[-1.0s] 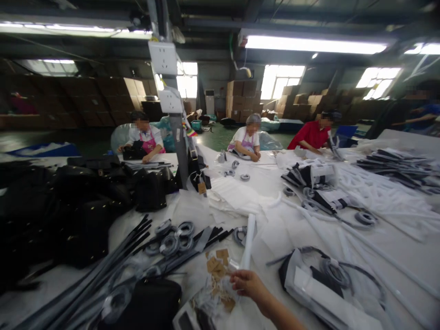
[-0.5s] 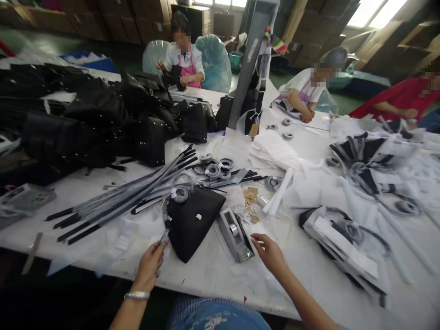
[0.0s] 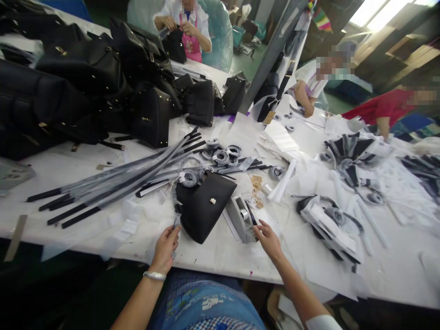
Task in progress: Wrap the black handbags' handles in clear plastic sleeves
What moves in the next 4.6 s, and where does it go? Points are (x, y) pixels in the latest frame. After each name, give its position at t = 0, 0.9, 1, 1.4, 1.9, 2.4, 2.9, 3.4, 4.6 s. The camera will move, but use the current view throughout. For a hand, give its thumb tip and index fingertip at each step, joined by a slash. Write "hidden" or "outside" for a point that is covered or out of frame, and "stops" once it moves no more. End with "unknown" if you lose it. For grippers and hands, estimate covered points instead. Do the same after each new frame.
black handbag with wrapped strap: (203, 204) (203, 205) (203, 204) (203, 204) (205, 204) (203, 200) (194, 206) (198, 204) (201, 202)
left hand: (182, 227)/(178, 228) (180, 227)/(176, 229) (181, 227)/(176, 229) (180, 227)/(177, 228) (178, 226)/(177, 224) (169, 226)/(174, 224) (164, 228)/(170, 225) (165, 229)/(173, 227) (173, 230)/(171, 235)
right hand: (254, 228)/(253, 230) (259, 229)/(258, 233) (260, 228)/(258, 231) (261, 241)/(263, 245) (245, 253)/(249, 261) (160, 218)/(165, 226) (166, 221)/(169, 231) (169, 223)/(176, 231) (173, 228)/(171, 236)

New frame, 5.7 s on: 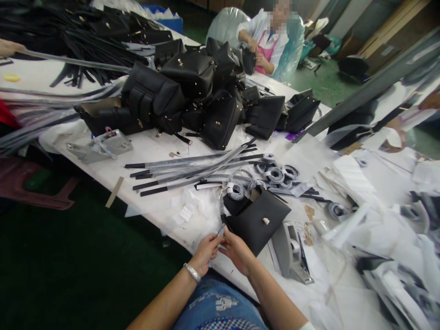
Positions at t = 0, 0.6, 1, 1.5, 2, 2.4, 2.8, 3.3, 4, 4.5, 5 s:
black handbag with wrapped strap: (257, 218) (259, 220) (259, 233) (290, 228) (290, 253) (270, 220) (265, 214) (270, 216) (291, 234) stops
clear plastic sleeve: hidden hidden hidden hidden hidden hidden hidden hidden (317, 320) (263, 296) (244, 295)
left hand: (225, 235)/(223, 240) (228, 235)/(222, 226) (241, 239)/(237, 229) (246, 200)/(251, 189) (241, 235)/(234, 211) (252, 241)/(243, 232) (255, 238)/(247, 232) (259, 245)/(250, 235) (276, 257)/(266, 246) (273, 294)/(268, 291) (246, 297)/(239, 284)
right hand: (225, 227)/(220, 234) (219, 189)/(223, 186) (252, 189)/(249, 182) outside/(374, 190) (347, 165)/(326, 192) (283, 145)/(277, 158) (340, 238)/(334, 233) (309, 293)/(310, 288) (320, 322)/(308, 318) (282, 277)/(270, 269) (256, 272)/(251, 271)

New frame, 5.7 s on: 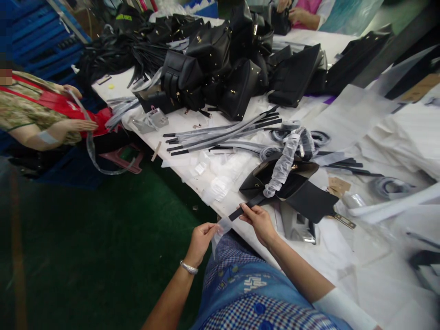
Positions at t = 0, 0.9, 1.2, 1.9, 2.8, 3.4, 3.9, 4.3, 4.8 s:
clear plastic sleeve: (221, 230) (232, 225) (249, 205) (247, 204) (244, 213) (252, 207) stops
left hand: (219, 225)/(222, 228) (241, 212)/(240, 212) (254, 197)/(254, 197) (248, 205)/(250, 202) (241, 209)/(243, 205) (254, 208)/(250, 205) stops
right hand: (242, 205)/(240, 207) (253, 203)/(243, 206) (260, 203)/(254, 202) (254, 195)/(256, 207) (254, 200)/(254, 211) (319, 235)/(314, 233) (324, 239)/(316, 241) (312, 247)/(306, 248) (265, 214)/(260, 218)

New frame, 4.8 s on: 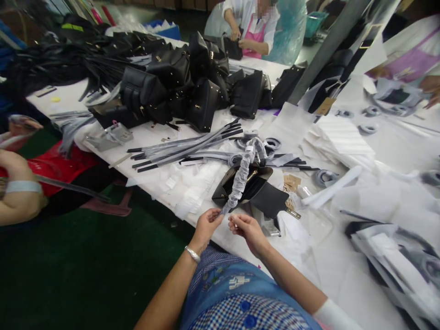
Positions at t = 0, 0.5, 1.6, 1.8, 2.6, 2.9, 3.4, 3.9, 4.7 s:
black handbag with wrapped strap: (247, 188) (245, 189) (244, 189) (244, 188) (251, 193) (249, 194) (238, 198) (235, 191) (177, 180)
clear plastic sleeve: (222, 214) (219, 215) (218, 225) (216, 227) (228, 218) (227, 220) (224, 223) (222, 220) (216, 219)
left hand: (225, 215)/(223, 211) (224, 215)/(221, 212) (226, 218)/(224, 223) (225, 218)/(224, 223) (234, 198)/(228, 185) unknown
right hand: (233, 217)/(230, 223) (222, 211)/(228, 219) (219, 216)/(219, 217) (224, 222)/(219, 215) (281, 211)/(283, 215) (280, 205)/(285, 206) (248, 191)/(249, 181) (257, 175)/(245, 173) (230, 129)/(195, 115)

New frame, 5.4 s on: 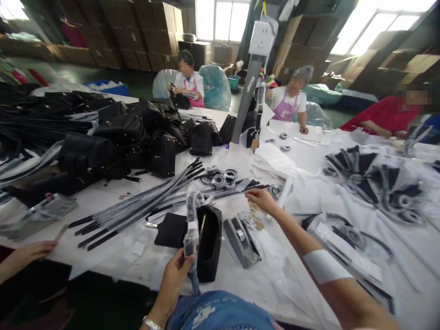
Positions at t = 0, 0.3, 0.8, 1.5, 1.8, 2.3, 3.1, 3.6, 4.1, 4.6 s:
black handbag with wrapped strap: (199, 241) (204, 240) (207, 240) (203, 242) (203, 243) (195, 244) (174, 238) stops
clear plastic sleeve: (194, 279) (203, 277) (206, 280) (197, 285) (196, 284) (184, 285) hidden hidden hidden hidden
brown and white hang tags: hidden hidden (257, 208) (254, 210) (232, 235) (256, 217) (235, 231) (243, 229) (244, 217) (254, 218)
left hand: (195, 253)/(196, 250) (202, 256)/(197, 249) (206, 257)/(201, 250) (202, 251)/(205, 246) (207, 243)/(211, 236) (183, 233)/(186, 223) (226, 217)/(223, 217) (215, 208)/(213, 205) (242, 227)/(242, 212) (237, 214)/(236, 214)
right hand: (244, 196)/(243, 196) (259, 212)/(260, 212) (258, 205)/(258, 206) (258, 206)/(260, 207) (235, 221)/(238, 224) (249, 210)/(244, 209) (247, 222)/(231, 219) (241, 232)/(244, 221) (250, 218)/(243, 214) (261, 213)/(264, 204)

